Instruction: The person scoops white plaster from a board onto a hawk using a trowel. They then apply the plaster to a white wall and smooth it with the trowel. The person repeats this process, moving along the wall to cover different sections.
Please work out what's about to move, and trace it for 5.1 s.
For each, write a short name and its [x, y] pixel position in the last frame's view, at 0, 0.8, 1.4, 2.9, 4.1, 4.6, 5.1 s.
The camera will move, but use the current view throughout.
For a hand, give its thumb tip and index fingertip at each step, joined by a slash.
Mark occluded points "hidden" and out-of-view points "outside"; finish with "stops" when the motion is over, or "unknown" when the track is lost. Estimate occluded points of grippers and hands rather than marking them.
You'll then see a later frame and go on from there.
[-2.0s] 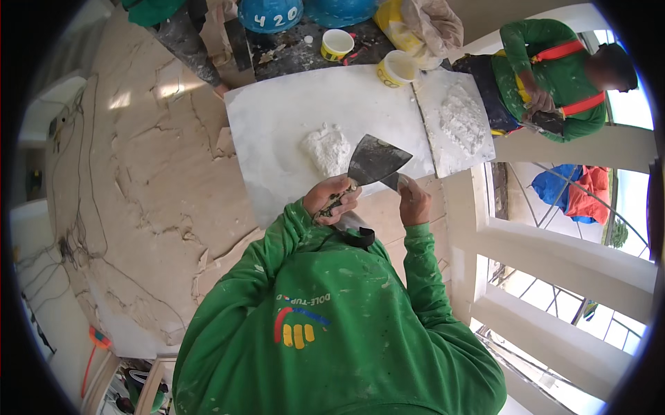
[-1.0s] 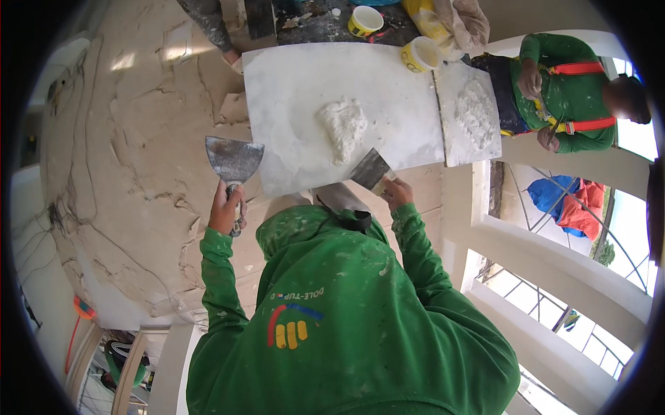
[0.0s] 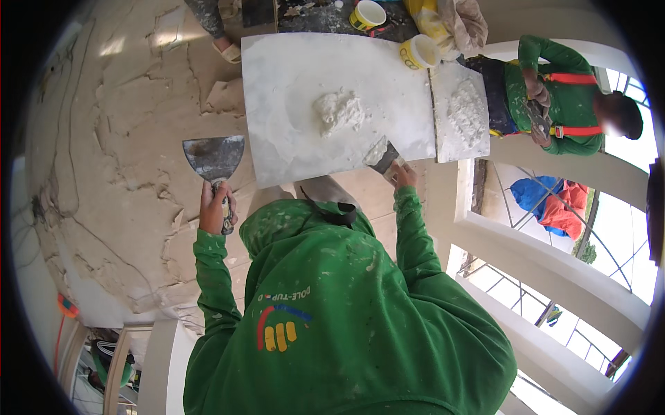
wide putty knife with handle: [215, 170] [215, 175] [228, 203] [254, 241] [178, 142] [176, 165] [167, 145]
small rectangular scraper: [384, 158] [400, 127] [330, 107] [345, 109] [366, 102] [364, 143] [374, 94]
left hand: [225, 182]/[223, 179] [227, 187]/[225, 182] [249, 215]/[245, 215] [275, 245]/[275, 245] [185, 161]/[185, 163] [185, 182]/[185, 182] [175, 165]/[175, 163]
right hand: [394, 161]/[394, 160] [409, 128]/[409, 129] [347, 105]/[338, 100] [369, 117]/[356, 118] [368, 112]/[369, 103] [374, 147]/[371, 145] [375, 106]/[378, 95]

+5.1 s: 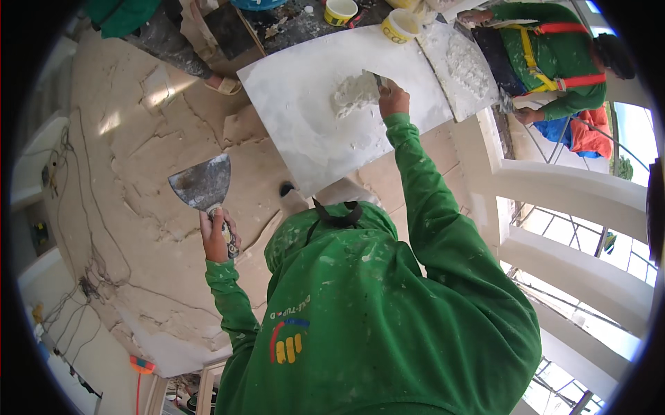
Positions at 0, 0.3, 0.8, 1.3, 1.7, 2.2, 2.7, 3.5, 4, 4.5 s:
wide putty knife with handle: [205, 193] [219, 195] [206, 199] [222, 184] [225, 192] [248, 206] [253, 204] [251, 205] [262, 226] [233, 173]
small rectangular scraper: [376, 81] [368, 99] [380, 101] [387, 103] [373, 89] [349, 109] [313, 84] [317, 71] [348, 105] [387, 111]
left hand: [219, 208]/[218, 206] [232, 209]/[232, 205] [218, 214]/[218, 211] [235, 200]/[235, 197] [241, 202]/[240, 204] [267, 213]/[266, 212] [275, 209]/[273, 208] [271, 208]/[268, 208] [282, 228]/[282, 229] [249, 186]/[247, 185]
right hand: [381, 92]/[380, 80] [378, 102]/[375, 98] [384, 97]/[390, 99] [396, 100]/[397, 97] [378, 83]/[381, 82] [362, 105]/[351, 105] [310, 84]/[299, 79] [314, 65]/[312, 60] [363, 101]/[357, 112] [397, 114]/[395, 109]

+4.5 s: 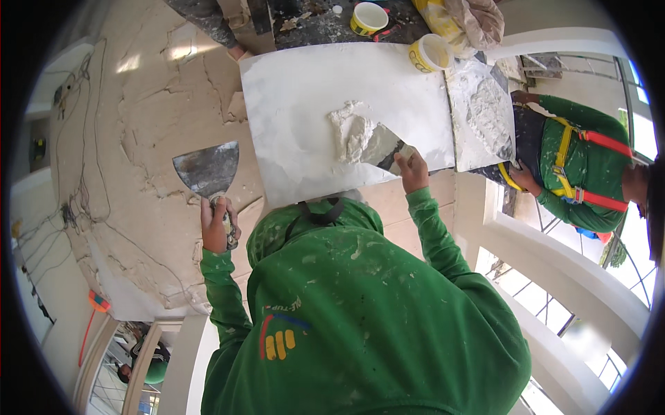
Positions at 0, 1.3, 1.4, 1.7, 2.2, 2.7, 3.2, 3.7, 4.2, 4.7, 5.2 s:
wide putty knife with handle: [210, 181] [186, 165] [186, 158] [189, 169] [186, 181] [185, 168] [188, 189] [227, 197] [240, 217] [240, 221] [235, 186]
small rectangular scraper: [387, 149] [358, 163] [368, 134] [356, 137] [400, 179] [362, 108] [390, 106] [338, 130] [301, 109] [367, 104] [334, 107]
left hand: [222, 198]/[222, 195] [194, 183]/[196, 182] [193, 178]/[194, 177] [197, 188]/[198, 187] [194, 197]/[196, 196] [194, 188]/[194, 187] [202, 204]/[202, 201] [244, 210]/[243, 207] [259, 226]/[257, 223] [261, 230]/[260, 229] [249, 206]/[249, 202]
right hand: [395, 157]/[396, 150] [365, 165]/[365, 170] [377, 131]/[376, 133] [353, 147]/[348, 137] [411, 180]/[408, 181] [363, 122]/[358, 112] [398, 96]/[398, 94] [351, 133]/[345, 132] [297, 114]/[287, 107] [373, 104]/[363, 97] [338, 111]/[331, 99]

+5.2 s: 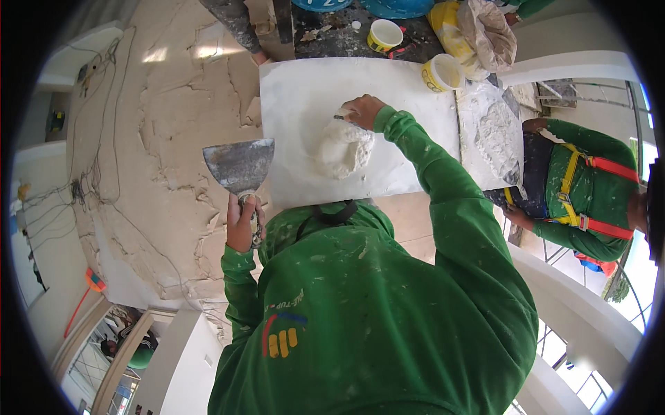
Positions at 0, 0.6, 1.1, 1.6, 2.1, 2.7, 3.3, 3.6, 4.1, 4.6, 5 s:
wide putty knife with handle: [241, 176] [355, 164] [368, 129] [351, 153] [411, 196] [305, 137] [225, 163] [235, 167] [292, 195] [244, 178] [230, 221]
small rectangular scraper: [345, 116] [429, 179] [483, 206] [479, 199] [441, 194] [429, 179] [333, 178] [319, 195] [331, 224] [403, 155] [391, 134]
left hand: [251, 197]/[252, 194] [314, 178]/[346, 173] [341, 165]/[352, 150] [320, 174]/[322, 162] [362, 205]/[384, 197] [269, 162]/[289, 146] [215, 185]/[224, 176] [221, 187]/[228, 183] [250, 200]/[281, 199] [225, 204]/[239, 185] [227, 247]/[232, 228]
right hand: [348, 120]/[344, 109] [435, 207]/[435, 201] [471, 234]/[478, 225] [475, 217]/[492, 215] [433, 200]/[430, 194] [432, 185]/[431, 187] [333, 196]/[326, 179] [326, 206]/[320, 194] [332, 229]/[330, 210] [413, 175]/[403, 154] [398, 145]/[392, 133]

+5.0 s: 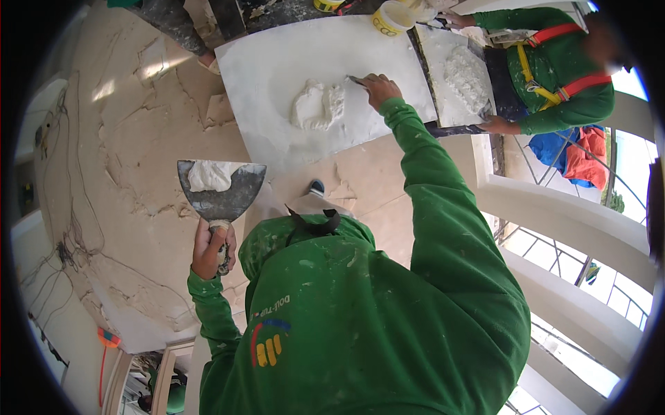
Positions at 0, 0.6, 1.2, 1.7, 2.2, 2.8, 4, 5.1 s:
wide putty knife with handle: [220, 199] [312, 222] [237, 223] [235, 214] [367, 256] [428, 298] [478, 367] [474, 375]
small rectangular scraper: [359, 82] [367, 153] [339, 137] [335, 167] [401, 271] [446, 336] hidden [457, 377]
left hand: [223, 228]/[224, 208] [305, 256]/[305, 227] [244, 255]/[243, 234] [232, 246]/[237, 232] [328, 263]/[352, 253] [407, 286]/[440, 299] [487, 360]/[476, 362] [480, 373]/[473, 372]
right hand: [369, 91]/[360, 81] [373, 169]/[363, 153] [351, 148]/[336, 136] [351, 171]/[341, 160] [402, 276]/[407, 260] [457, 333]/[453, 320] [468, 377]/[468, 374] [462, 374]/[465, 367]

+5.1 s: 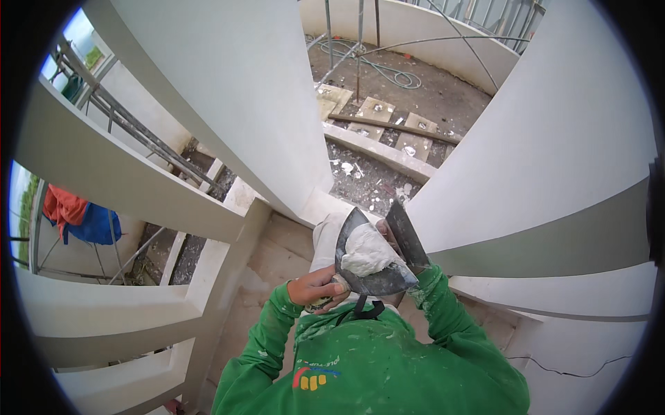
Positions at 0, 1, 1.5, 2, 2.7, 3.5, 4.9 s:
wide putty knife with handle: [366, 262] [320, 124] [365, 135] [382, 106] [375, 59] [331, 61] [330, 95]
small rectangular scraper: [407, 236] [449, 147] [441, 160] [408, 161] [453, 87] [362, 46] [299, 75]
left hand: [345, 288]/[363, 271] [313, 131]/[318, 135] [355, 143]/[358, 148] [377, 113]/[379, 114] [378, 63]/[377, 68] [347, 60]/[344, 65] [346, 78]/[340, 94]
right hand: [391, 227]/[368, 231] [453, 137]/[455, 148] [453, 147]/[456, 157] [419, 153]/[423, 163] [458, 83]/[456, 89] [367, 43]/[369, 45] [298, 69]/[298, 73]

